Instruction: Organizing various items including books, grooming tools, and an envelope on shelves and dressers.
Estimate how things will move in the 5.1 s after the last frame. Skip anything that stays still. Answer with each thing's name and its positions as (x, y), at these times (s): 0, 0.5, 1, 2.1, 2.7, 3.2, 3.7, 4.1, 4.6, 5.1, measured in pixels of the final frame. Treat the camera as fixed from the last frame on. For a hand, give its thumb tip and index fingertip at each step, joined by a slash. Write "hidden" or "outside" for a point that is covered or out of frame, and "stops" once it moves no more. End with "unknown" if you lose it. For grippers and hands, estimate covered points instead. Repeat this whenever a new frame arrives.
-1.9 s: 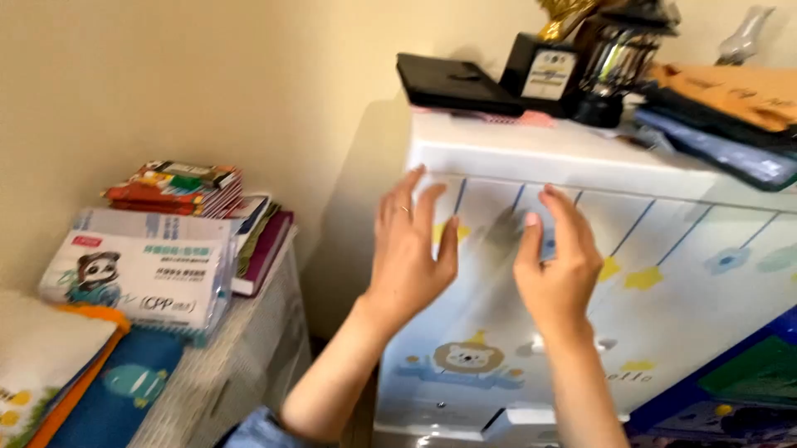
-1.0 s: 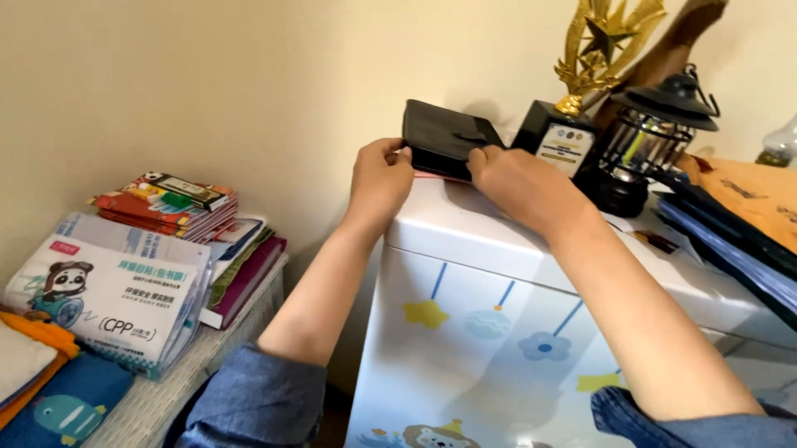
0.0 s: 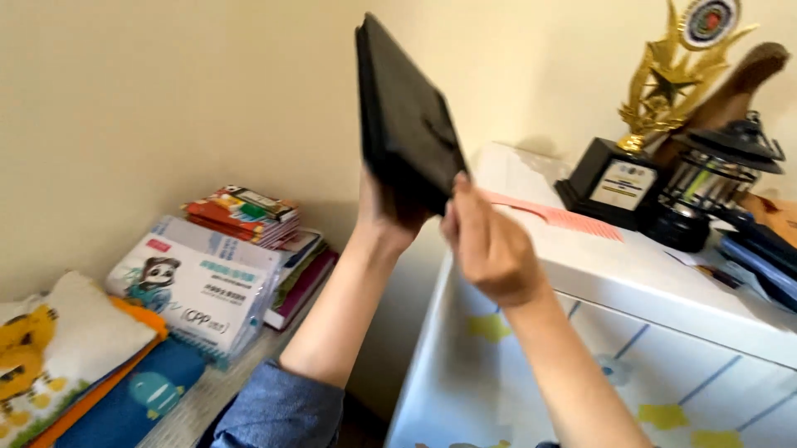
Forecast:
black leather document wallet: (406, 118) (358, 297) (330, 331) (326, 357) (318, 402) (331, 408) (299, 372) (289, 402) (306, 409) (288, 380)
left hand: (377, 137)/(423, 127) (351, 296)/(391, 280) (310, 328)/(311, 309) (303, 385)/(287, 378) (272, 418)/(260, 415) outside/(279, 385) (306, 397)/(298, 408) (277, 397)/(269, 409) (295, 386)/(282, 405) (292, 356)/(276, 371)
right hand: (460, 199)/(470, 178) (393, 378)/(395, 355) (388, 361)/(390, 343) (347, 376)/(362, 384) (390, 337)/(383, 346) (390, 324)/(391, 329) (324, 310)/(338, 303) (316, 371)/(328, 346) (345, 367)/(354, 342) (314, 355)/(308, 333)

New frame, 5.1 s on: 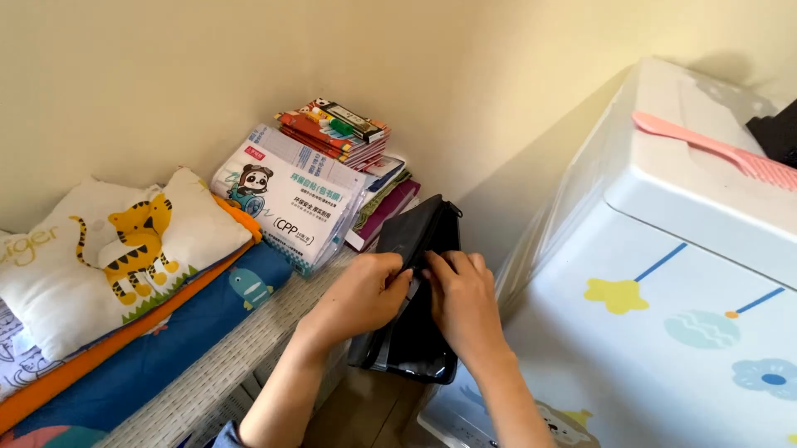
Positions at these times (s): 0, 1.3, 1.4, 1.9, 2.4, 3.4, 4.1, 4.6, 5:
black leather document wallet: (415, 296) (426, 286) (416, 281) (371, 261) (377, 254) (409, 278) (406, 271) (401, 255) (410, 255)
ID badge with yellow lanyard: hidden (500, 245) (505, 233) (582, 225) (644, 256) (449, 308) (461, 301) (453, 291) (444, 251)
left hand: (410, 274)/(393, 285) (428, 261)/(407, 265) (416, 257)/(398, 261) (367, 242)/(353, 250) (373, 236)/(359, 243) (412, 262)/(397, 271) (404, 259)/(388, 272) (398, 249)/(383, 265) (398, 247)/(381, 258)
right hand: (429, 277)/(425, 254) (543, 260)/(552, 253) (555, 251)/(564, 248) (638, 267)/(671, 252) (551, 262)/(556, 235) (450, 263)/(451, 265) (484, 259)/(475, 254) (470, 270)/(463, 257) (430, 278)/(439, 261)

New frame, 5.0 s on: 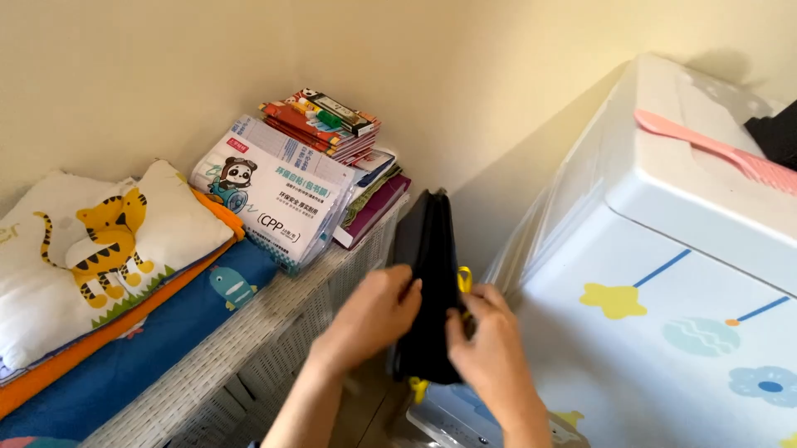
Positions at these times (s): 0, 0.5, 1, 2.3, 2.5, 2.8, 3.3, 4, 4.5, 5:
black leather document wallet: (430, 289) (444, 292) (449, 290) (448, 275) (452, 273) (452, 271) (433, 274) (478, 290) (559, 187) (791, 55)
ID badge with yellow lanyard: (464, 284) (518, 286) (519, 286) (499, 311) (487, 307) (484, 304) (455, 279) (516, 288) (683, 185) outside
left hand: (419, 280)/(399, 291) (413, 270)/(380, 286) (429, 266)/(392, 281) (417, 263)/(430, 278) (420, 244)/(437, 249) (403, 239)/(468, 250) (402, 261)/(431, 236) (479, 279)/(445, 227) (448, 233)/(460, 219) (632, 38)/(651, 67)
right hand: (450, 313)/(459, 294) (506, 304)/(513, 298) (505, 303)/(510, 299) (472, 331)/(489, 310) (468, 330)/(482, 305) (444, 348)/(478, 300) (441, 312)/(446, 288) (506, 309)/(510, 295) (659, 204)/(635, 204) outside

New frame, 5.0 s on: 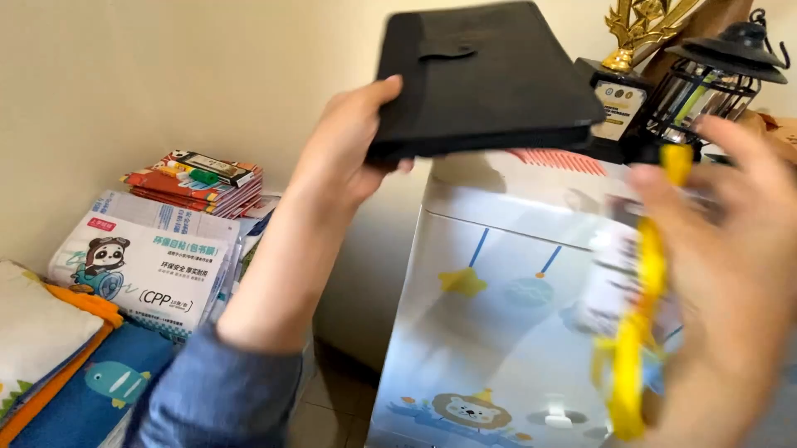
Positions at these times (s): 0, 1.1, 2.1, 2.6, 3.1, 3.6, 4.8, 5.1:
black leather document wallet: (479, 77) (519, 120) (522, 118) (530, 188) (530, 188) (530, 188) hidden hidden
ID badge with yellow lanyard: (629, 274) (579, 235) (668, 281) outside outside outside hidden hidden
pink wide-tooth comb: (548, 159) (548, 159) (568, 193) (644, 344) outside outside hidden hidden
left hand: (393, 76)/(420, 95) (488, 148)/(440, 99) (465, 129)/(458, 112) (616, 347)/(588, 285) outside outside unknown
right hand: (657, 163)/(708, 130) (563, 177)/(583, 157) (601, 218)/(625, 230) (664, 312)/(668, 315) outside outside unknown

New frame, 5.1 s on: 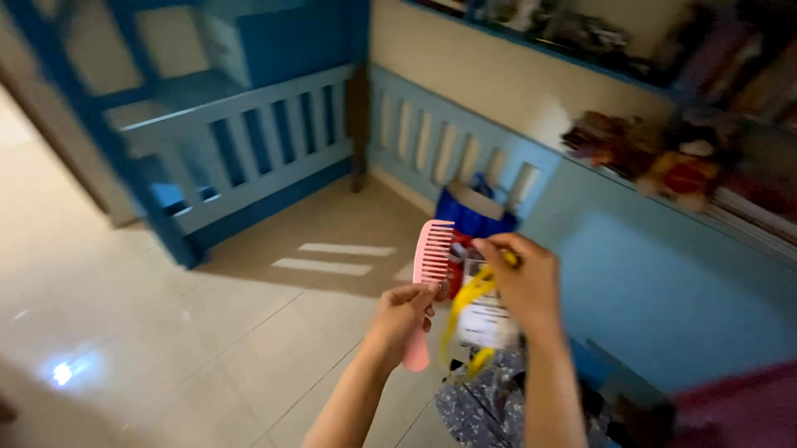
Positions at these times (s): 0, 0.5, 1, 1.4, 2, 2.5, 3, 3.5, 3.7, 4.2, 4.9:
ID badge with yellow lanyard: (487, 309) (493, 310) (552, 300) (551, 246) (524, 195) (535, 156) (533, 139) (567, 146) (584, 161) (595, 169) (610, 169)
pink wide-tooth comb: (427, 284) (491, 281) (534, 269) (507, 240) (502, 201) (502, 214) (501, 225) (547, 134) (565, 138) (555, 149) (578, 181)
left hand: (432, 286)/(442, 297) (480, 282)/(488, 295) (540, 275)/(541, 285) (513, 246)/(516, 255) (495, 214)/(503, 214) (486, 238)/(489, 238) (504, 188)/(508, 192) (556, 149)/(556, 146) (564, 162)/(567, 153) (550, 166)/(556, 164) (574, 173)/(581, 183)
right hand: (480, 245)/(486, 245) (507, 260)/(519, 266) (554, 287)/(560, 275) (566, 236)/(569, 230) (531, 187)/(536, 183) (544, 147)/(552, 146) (543, 131)/(558, 127) (563, 136)/(582, 129) (582, 155)/(589, 156) (598, 163)/(604, 167) (608, 166)/(616, 170)

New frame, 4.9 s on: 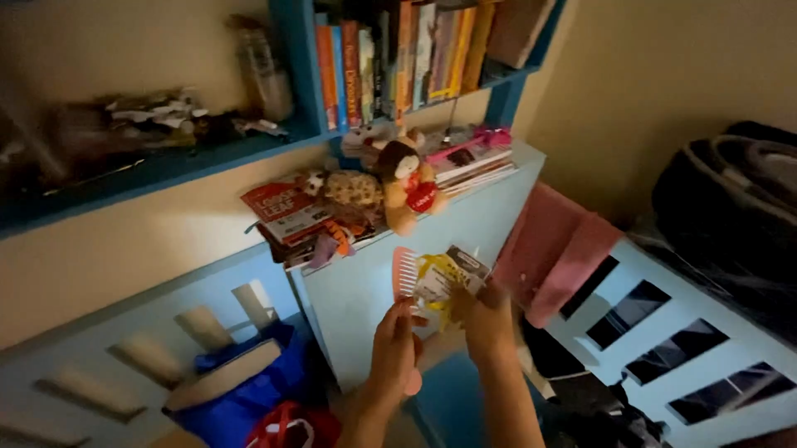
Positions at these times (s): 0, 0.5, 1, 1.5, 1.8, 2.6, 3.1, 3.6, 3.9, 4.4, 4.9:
ID badge with yellow lanyard: (450, 279) (496, 210) (483, 182) (463, 183) (467, 170) hidden hidden hidden hidden hidden hidden
pink wide-tooth comb: (405, 301) (440, 253) (446, 217) (443, 215) (440, 211) (300, 304) outside hidden hidden hidden hidden
left hand: (404, 309)/(417, 306) (436, 256)/(443, 247) (440, 226)/(447, 227) (439, 217)/(448, 221) (435, 217)/(440, 218) (290, 343)/(278, 318) outside unknown
right hand: (454, 284)/(455, 272) (498, 208)/(501, 199) (472, 188)/(509, 177) (453, 180)/(488, 171) (478, 174)/(505, 167) (312, 343)/(315, 346) outside unknown

